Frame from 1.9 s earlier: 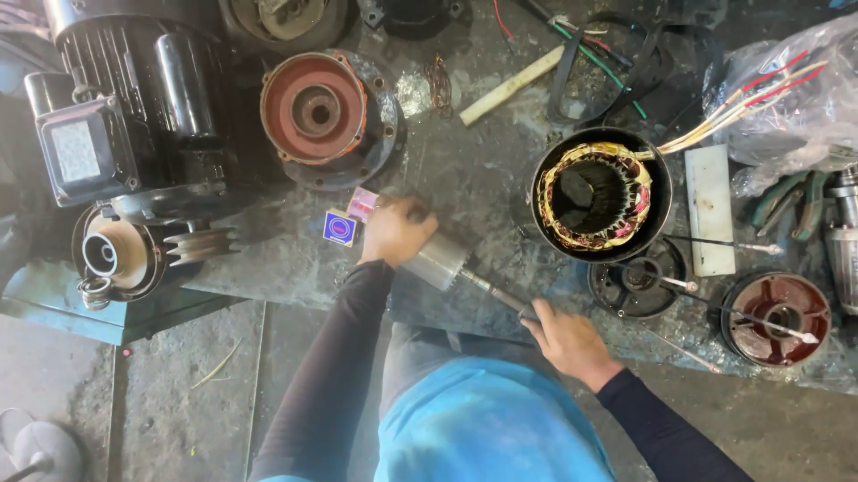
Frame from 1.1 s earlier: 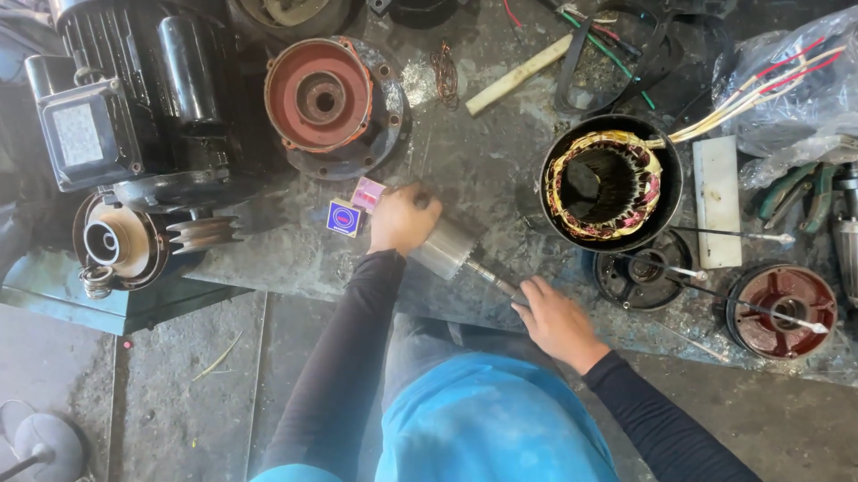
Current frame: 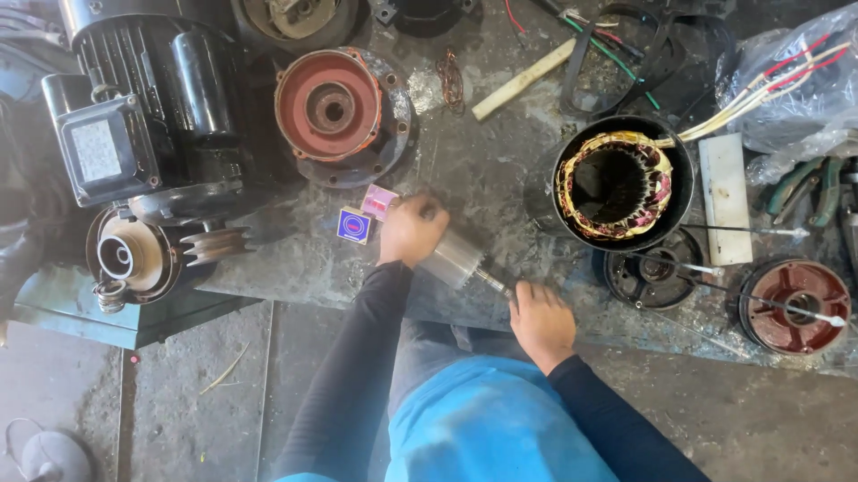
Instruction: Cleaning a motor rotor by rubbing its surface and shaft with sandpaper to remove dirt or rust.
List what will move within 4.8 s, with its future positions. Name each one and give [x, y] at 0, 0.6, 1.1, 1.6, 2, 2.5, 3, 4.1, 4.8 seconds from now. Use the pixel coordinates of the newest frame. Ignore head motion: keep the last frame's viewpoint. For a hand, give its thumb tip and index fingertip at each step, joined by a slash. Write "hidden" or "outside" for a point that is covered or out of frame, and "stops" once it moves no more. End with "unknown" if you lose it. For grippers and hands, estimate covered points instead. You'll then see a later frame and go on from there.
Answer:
dark folded sandpaper piece: [517, 292] [512, 304] [529, 313] [546, 322] [561, 310] hidden hidden hidden hidden
left hand: [443, 216]/[439, 213] [438, 219]/[435, 216] [444, 201]/[432, 199] [447, 210]/[441, 209] [444, 204]/[435, 204] [448, 201]/[435, 199] [447, 197]/[432, 195] [453, 190]/[434, 191] [454, 191]/[436, 189]
right hand: [513, 303]/[523, 293] [499, 322]/[520, 320] [509, 300]/[521, 293] [536, 329]/[554, 338] [537, 314]/[553, 293] [536, 321]/[552, 303] [500, 293]/[517, 293] [518, 302]/[535, 301] [505, 294]/[523, 289]

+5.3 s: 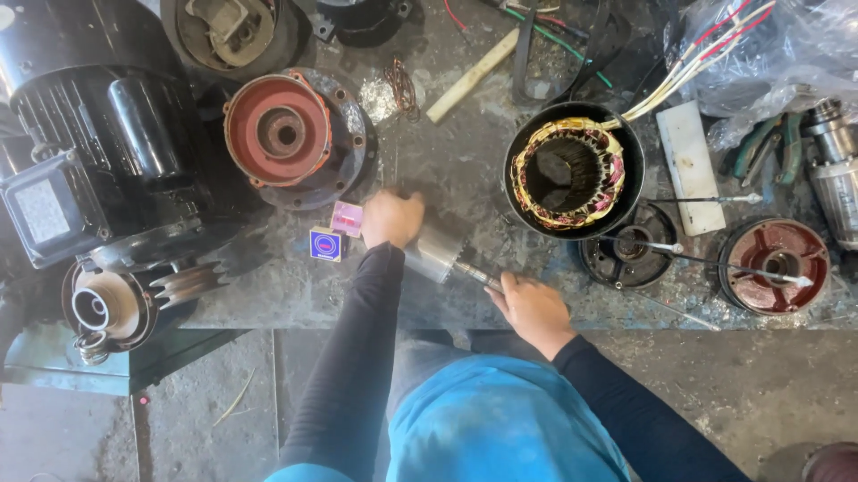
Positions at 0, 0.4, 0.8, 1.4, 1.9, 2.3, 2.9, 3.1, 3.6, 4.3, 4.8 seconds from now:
metal motor rotor with shaft: [449, 261] [447, 260] [446, 260] [449, 257] [458, 254] [427, 297] stops
dark folded sandpaper piece: hidden hidden [570, 319] [562, 319] [564, 391] [539, 356] [497, 284] [488, 289] [503, 286] stops
left hand: [416, 198]/[400, 197] [415, 200]/[398, 198] [415, 198]/[396, 197] [428, 193]/[420, 194] [441, 273]/[472, 230] [436, 336]/[422, 277] [438, 329]/[445, 279] [440, 332]/[448, 280] [437, 327]/[446, 281] stops
right hand: [489, 297]/[508, 290] [499, 306]/[518, 300] [555, 326]/[570, 313] [546, 321]/[559, 303] [593, 359]/[573, 365] [533, 341]/[543, 343] [484, 295]/[501, 266] [468, 303]/[482, 270] [474, 302]/[492, 269] [488, 303]/[493, 271] [472, 298]/[479, 269]

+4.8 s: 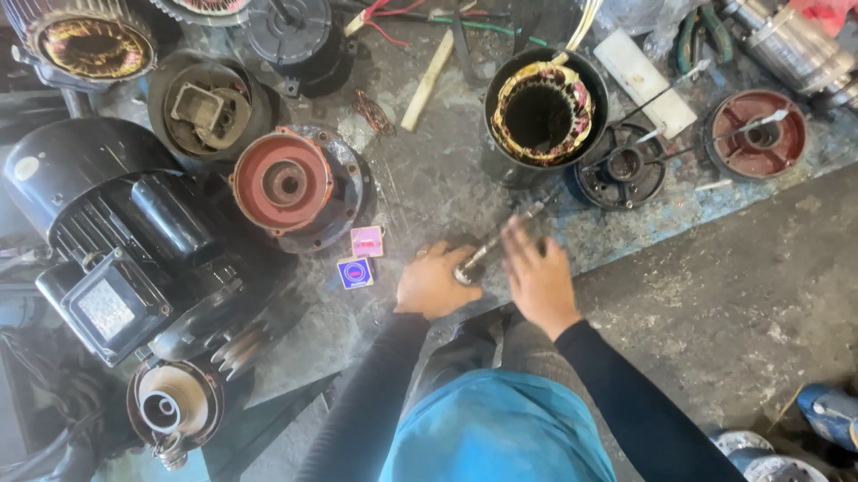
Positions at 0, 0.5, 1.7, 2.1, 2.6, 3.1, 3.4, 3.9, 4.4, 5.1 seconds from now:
metal motor rotor with shaft: [465, 272] [466, 273] [478, 277] [476, 280] [476, 279] [477, 278] [470, 272] [480, 284] [470, 260] [472, 267]
dark folded sandpaper piece: [531, 237] [522, 228] [524, 241] [537, 233] [519, 264] hidden hidden hidden hidden hidden
left hand: [488, 290]/[471, 253] [488, 291]/[472, 253] [489, 309]/[478, 267] [487, 310]/[477, 267] [484, 308]/[475, 265] [483, 312]/[478, 269] [479, 302]/[476, 257] [480, 310]/[474, 274] [485, 278]/[467, 256] [486, 282]/[467, 257]
right hand: [506, 258]/[502, 229] [503, 253]/[497, 227] [514, 268]/[504, 239] [518, 255]/[519, 223] [512, 276]/[510, 241] [507, 286]/[526, 274] [503, 267]/[512, 260] [514, 298]/[525, 284] [494, 261]/[513, 257] [504, 256]/[512, 251]

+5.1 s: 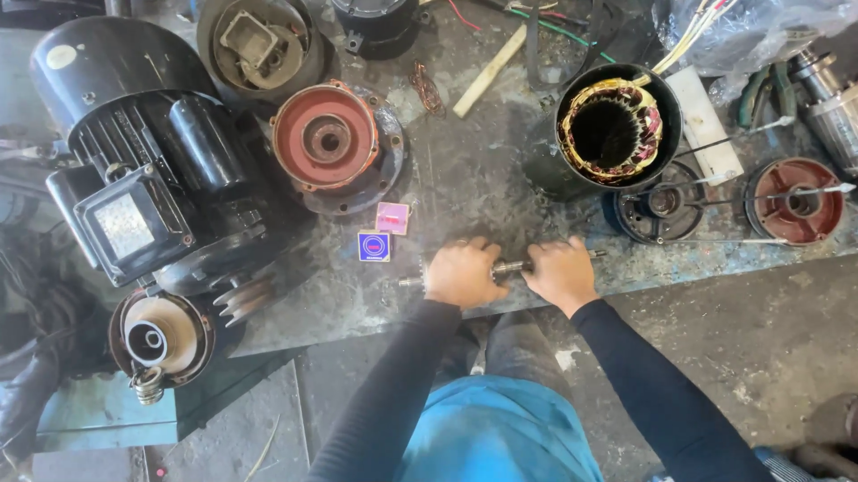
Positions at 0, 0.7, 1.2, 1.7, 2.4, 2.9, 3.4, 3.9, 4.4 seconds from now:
metal motor rotor with shaft: [495, 269] [493, 274] [494, 275] [497, 281] [498, 274] [498, 290] [496, 273] stops
dark folded sandpaper piece: hidden hidden hidden hidden hidden [559, 293] [571, 297] [585, 302] [564, 251]
left hand: [508, 288]/[493, 258] [508, 292]/[492, 262] [509, 289]/[494, 261] [500, 297]/[500, 271] [503, 286]/[498, 259] [502, 298]/[500, 282] [500, 283]/[498, 255] stops
right hand: [528, 266]/[537, 263] [528, 270]/[542, 261] [533, 289]/[548, 279] [535, 306]/[552, 298] [526, 272]/[541, 271] [542, 309]/[552, 308] [572, 272]/[580, 267] [592, 276]/[594, 281] [592, 224]/[570, 242]

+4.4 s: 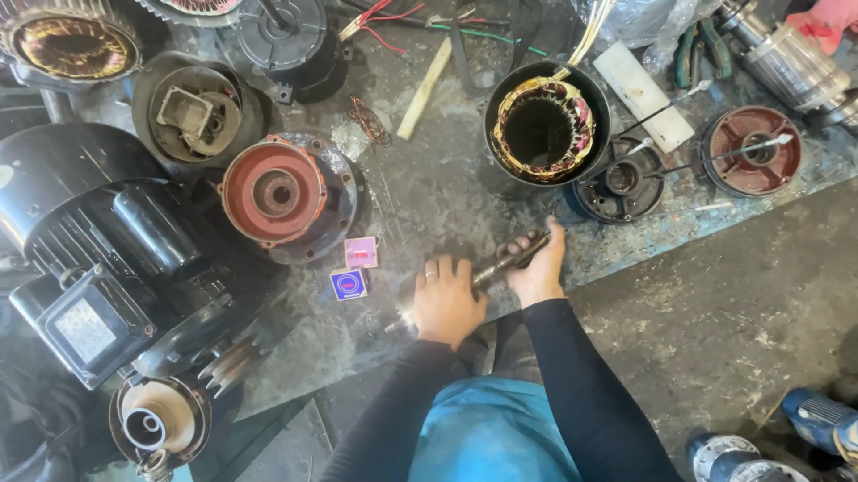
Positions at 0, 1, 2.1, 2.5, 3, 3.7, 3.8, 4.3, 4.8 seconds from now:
metal motor rotor with shaft: [472, 283] [473, 279] [460, 270] [477, 282] [468, 287] [456, 283] [451, 283] [465, 300] [452, 286]
dark folded sandpaper piece: [531, 249] [512, 243] [518, 246] [503, 241] [528, 261] [512, 237] [523, 252] [509, 244] [523, 257]
left hand: [475, 295]/[463, 273] [479, 293]/[463, 273] [476, 282]/[459, 268] [486, 308]/[477, 285] [483, 314]/[472, 271] [462, 327]/[435, 268] [469, 320]/[437, 269] [467, 338]/[450, 284] [462, 324]/[444, 267]
right hand: [552, 217]/[535, 239] [525, 209]/[518, 234] [521, 217]/[525, 240] [520, 217]/[515, 233] [527, 233]/[533, 255] [510, 212]/[522, 233] [526, 226]/[533, 249] [522, 225]/[515, 236] [523, 226]/[530, 249]

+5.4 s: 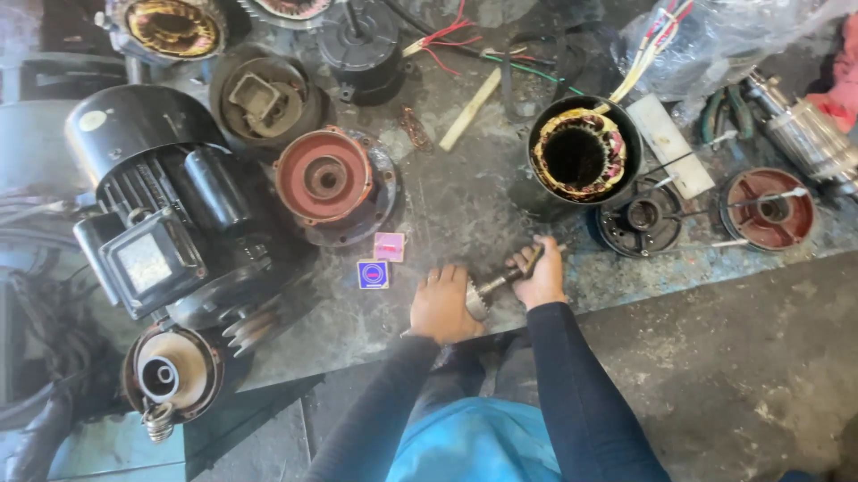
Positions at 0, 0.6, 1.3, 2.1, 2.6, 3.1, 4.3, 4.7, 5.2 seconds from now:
metal motor rotor with shaft: [476, 295] [475, 302] [479, 296] [482, 299] [470, 288] [471, 288] [485, 312] [482, 295] [454, 272]
dark folded sandpaper piece: [531, 260] [519, 250] [535, 249] [583, 236] [584, 246] [638, 264] stops
left hand: [481, 331]/[463, 273] [482, 335]/[461, 280] [488, 333]/[460, 274] [485, 336]/[465, 282] [484, 323]/[459, 275] [487, 321]/[459, 275] [481, 350]/[469, 290] [491, 335]/[467, 274] [452, 309]/[430, 250]
right hand: [533, 236]/[539, 252] [519, 230]/[514, 245] [520, 234]/[530, 254] [581, 209]/[578, 214] [558, 270]/[582, 231] [527, 299]/[506, 262] [558, 238]/[561, 252] [580, 248]/[580, 227] [683, 277]/[594, 252]

